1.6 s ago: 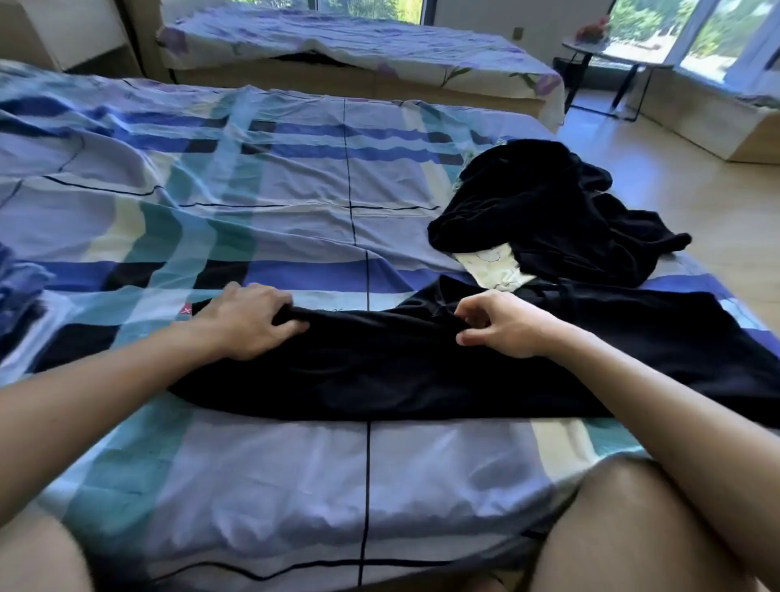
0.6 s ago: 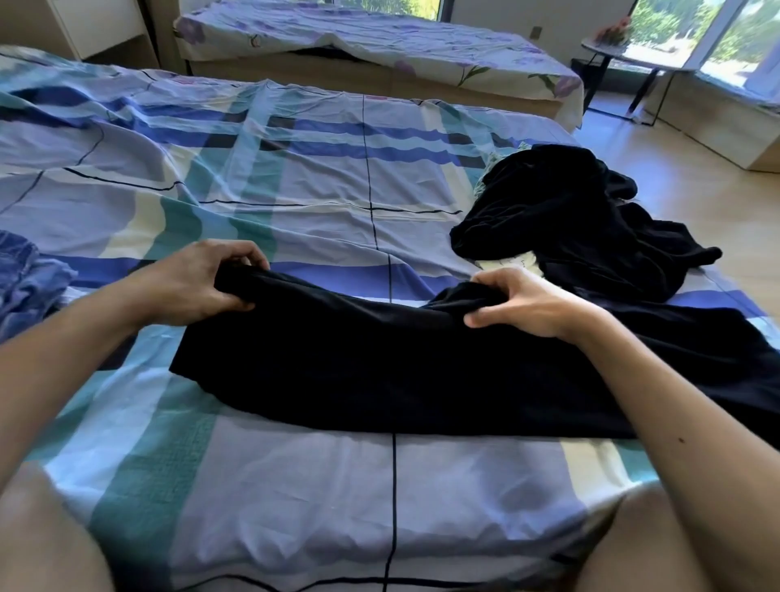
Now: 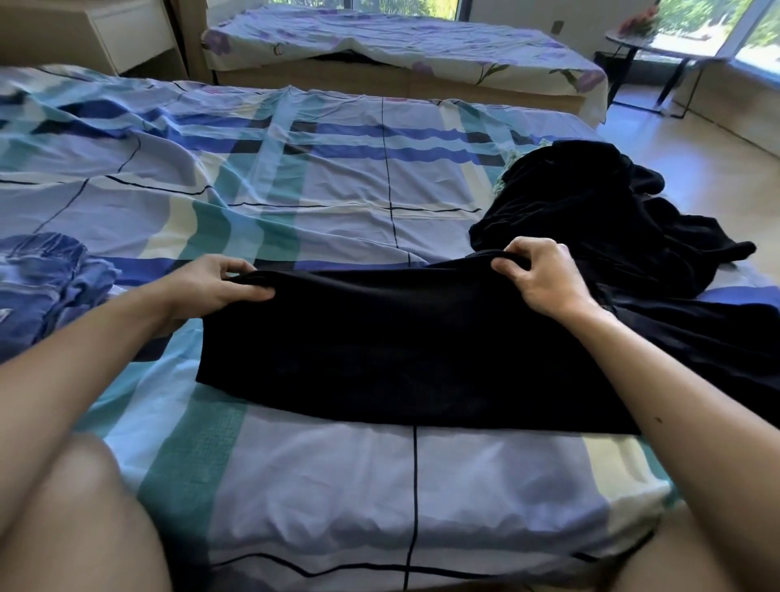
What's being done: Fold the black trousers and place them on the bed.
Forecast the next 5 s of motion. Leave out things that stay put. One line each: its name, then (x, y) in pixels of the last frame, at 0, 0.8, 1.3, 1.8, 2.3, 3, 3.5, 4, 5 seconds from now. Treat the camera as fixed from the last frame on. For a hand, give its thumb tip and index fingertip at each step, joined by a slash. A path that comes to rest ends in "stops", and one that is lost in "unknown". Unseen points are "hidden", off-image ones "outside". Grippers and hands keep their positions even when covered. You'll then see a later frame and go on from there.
black trousers: (487, 352) (481, 354) (487, 359) (516, 372) (517, 366) (556, 334) (555, 326) (545, 355) (579, 359)
left hand: (279, 298)/(270, 292) (400, 373)/(398, 347) (416, 343)/(426, 304) (534, 328)/(528, 290) (487, 300)/(487, 297) (508, 235)/(485, 258) (482, 217)/(472, 236) (482, 291)/(472, 283) (601, 400)/(595, 369)
right hand: (492, 258)/(500, 264) (519, 306)/(536, 273) outside outside outside outside unknown

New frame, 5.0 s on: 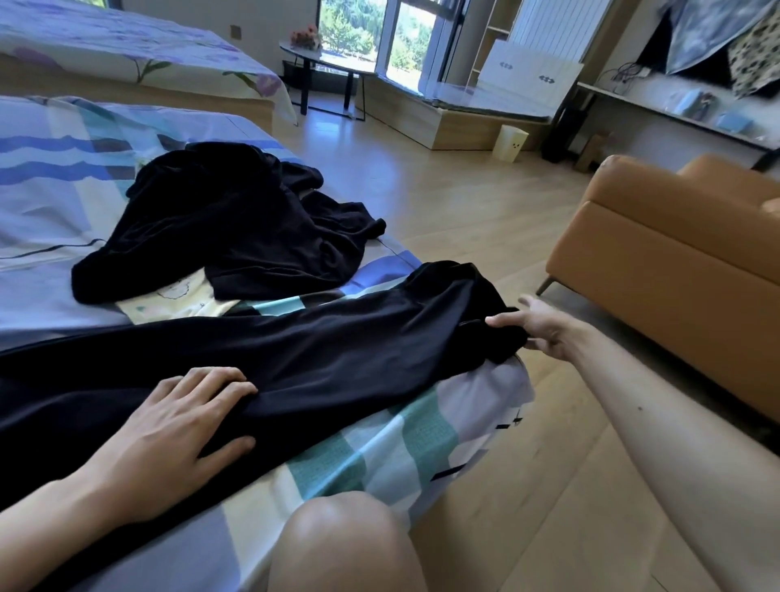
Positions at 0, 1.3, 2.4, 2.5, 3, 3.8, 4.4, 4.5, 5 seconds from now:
black trousers: (244, 391) (289, 369) (307, 353) (307, 347) (300, 361) (321, 357) (222, 418) (231, 420) (229, 420)
left hand: (250, 439)/(253, 398) (313, 414)/(342, 376) (485, 363)/(478, 350) (472, 341)/(471, 331) (455, 369)/(419, 313) (455, 352)/(419, 312) (267, 305)/(282, 336) (299, 326)/(287, 341) (250, 353)/(248, 346)
right hand: (481, 326)/(505, 307) (488, 314)/(493, 340) (508, 364)/(508, 389) (497, 351)/(498, 393) (492, 377)/(486, 389) (533, 255)/(549, 231) (384, 377)/(378, 369) (387, 373)/(377, 345) (296, 381)/(302, 364)

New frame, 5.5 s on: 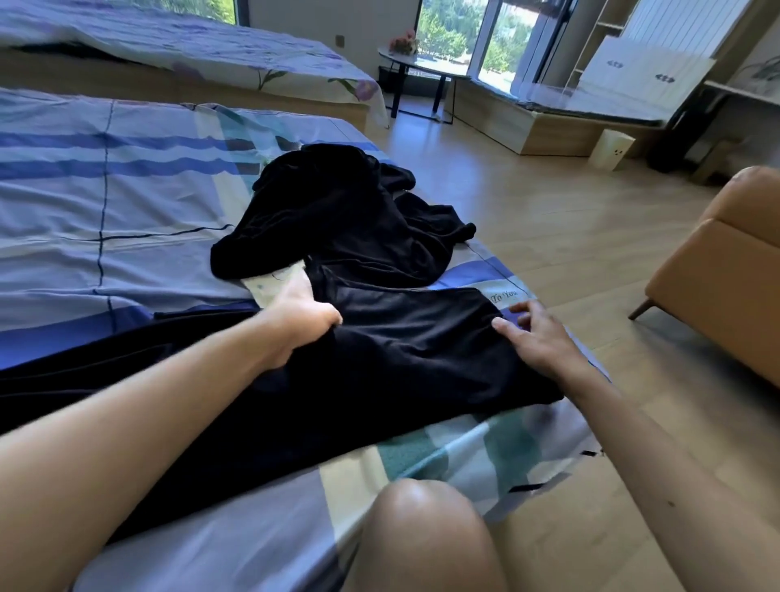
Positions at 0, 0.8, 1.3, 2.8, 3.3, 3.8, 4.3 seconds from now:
black trousers: (329, 385) (231, 404) (211, 406) (372, 370) (328, 356) (9, 470) (44, 453)
left hand: (342, 316)/(321, 283) (223, 427)/(223, 362) outside (335, 385)/(311, 326) (207, 330)/(203, 269) outside (68, 483)/(81, 413)
right hand: (490, 320)/(503, 316) (227, 352)/(254, 294) (46, 491)/(77, 395) (448, 328)/(509, 314) (426, 324)/(427, 311) (180, 416)/(191, 373) (169, 411)/(186, 395)

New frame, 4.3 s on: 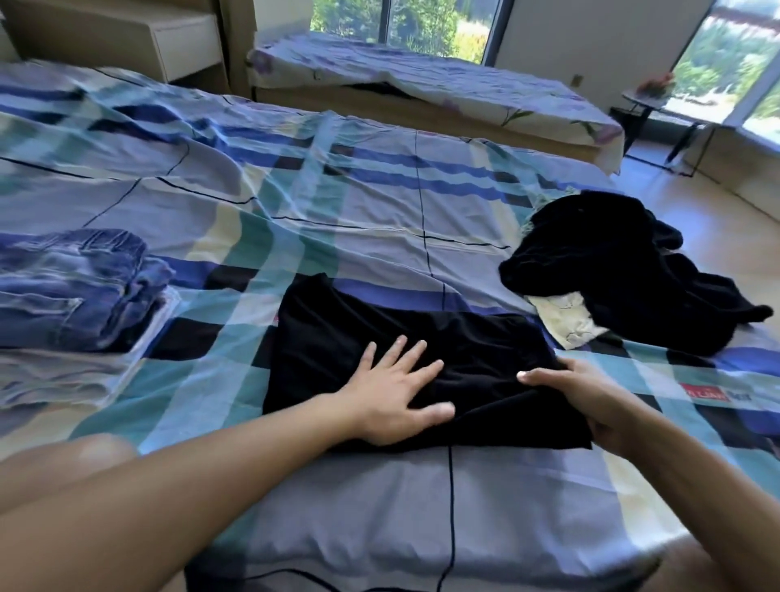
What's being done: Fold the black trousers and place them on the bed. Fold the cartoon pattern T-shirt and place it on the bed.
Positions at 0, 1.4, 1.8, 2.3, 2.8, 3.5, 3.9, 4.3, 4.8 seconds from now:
black trousers: (433, 376) (329, 377) (329, 368) outside outside outside outside hidden hidden
pale yellow rabbit-print T-shirt: (567, 319) (567, 319) (567, 319) (567, 319) (567, 319) (567, 319) (567, 319) (560, 315) (553, 310)
left hand: (447, 402)/(437, 358) (332, 305)/(275, 261) (298, 344)/(267, 296) outside outside outside (194, 173)/(193, 154) (474, 281)/(463, 257) (456, 327)/(454, 299)
right hand: (517, 382)/(516, 374) (370, 369)/(383, 333) (368, 375)/(362, 318) outside outside outside (235, 169)/(258, 108) (507, 269)/(529, 237) (552, 316)/(564, 313)

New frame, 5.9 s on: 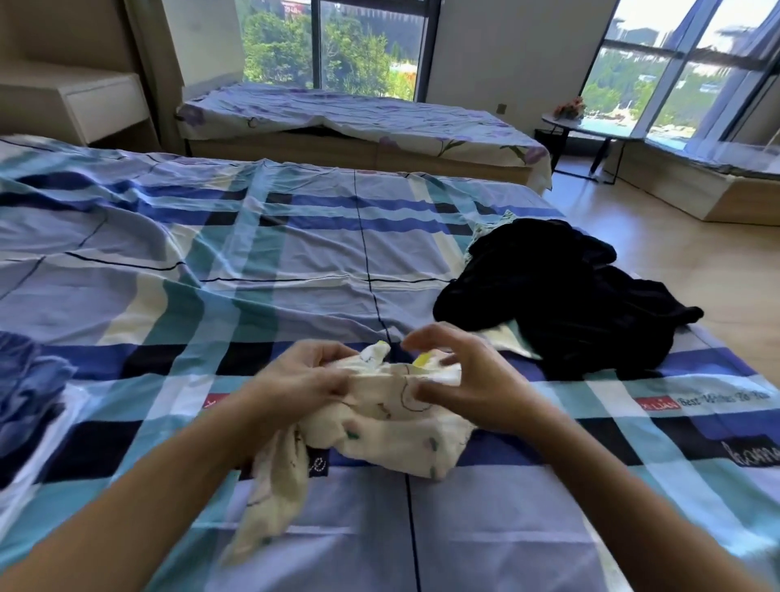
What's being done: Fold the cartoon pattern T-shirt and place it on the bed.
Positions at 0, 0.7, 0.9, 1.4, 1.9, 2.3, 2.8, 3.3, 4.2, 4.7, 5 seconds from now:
pale yellow rabbit-print T-shirt: (378, 415) (357, 377) (348, 344) (403, 373) (379, 376) (363, 387) (380, 316) (370, 384) (339, 468) (348, 464) (341, 463)
left hand: (356, 388)/(373, 372) (313, 334)/(309, 330) (293, 291)/(297, 287) (409, 404)/(354, 281) (349, 313)/(375, 317) (299, 252)/(343, 262) (258, 148)/(287, 184) (238, 127)/(247, 159) (382, 394)/(383, 365) (428, 441)/(433, 392) (436, 445)/(441, 386)
right hand: (414, 385)/(402, 348) (430, 325)/(429, 324) (456, 290)/(454, 294) (452, 301)/(438, 281) (434, 324)/(422, 263) (418, 347)/(421, 340) (512, 205)/(506, 225) (493, 150)/(490, 162) (434, 365)/(445, 355) (439, 362)/(451, 367) (440, 354)/(446, 291)

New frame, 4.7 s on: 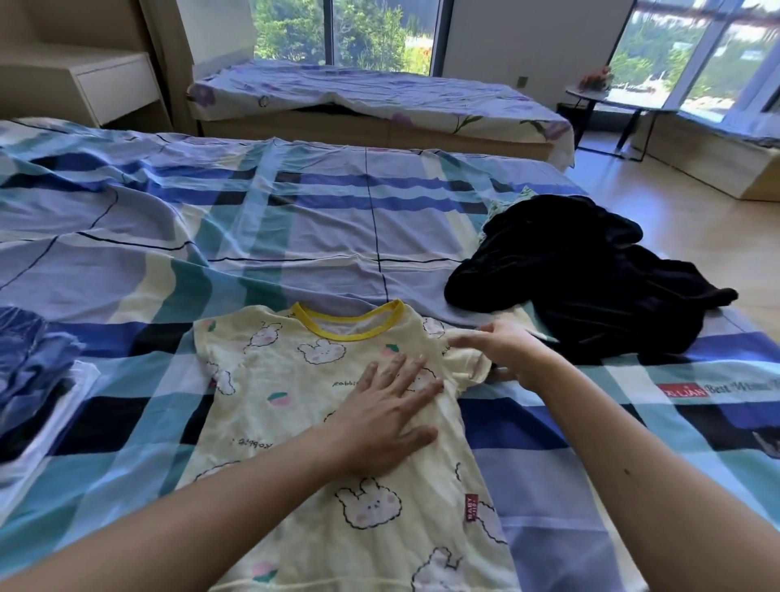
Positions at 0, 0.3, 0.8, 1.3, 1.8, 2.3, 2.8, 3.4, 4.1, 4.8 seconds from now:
pale yellow rabbit-print T-shirt: (353, 446) (345, 445) (338, 452) (336, 454) (340, 463) (346, 456) (343, 408) (338, 468) (342, 468) (273, 479)
left hand: (436, 424)/(443, 375) (444, 429)/(450, 368) (324, 351)/(318, 346) (241, 356)/(231, 348) (306, 321)/(315, 306) (313, 330)/(278, 308) (277, 283)/(284, 276) (189, 479)/(232, 503) (261, 391)/(249, 354) (322, 330)/(346, 372)
right hand: (449, 344)/(462, 350) (450, 336)/(457, 269) (392, 378)/(385, 341) (383, 377)/(386, 335) (389, 356)/(386, 328) (401, 348)/(416, 291) (410, 276)/(418, 278) (468, 534)/(446, 517) (416, 416)/(452, 411) (343, 418)/(321, 377)

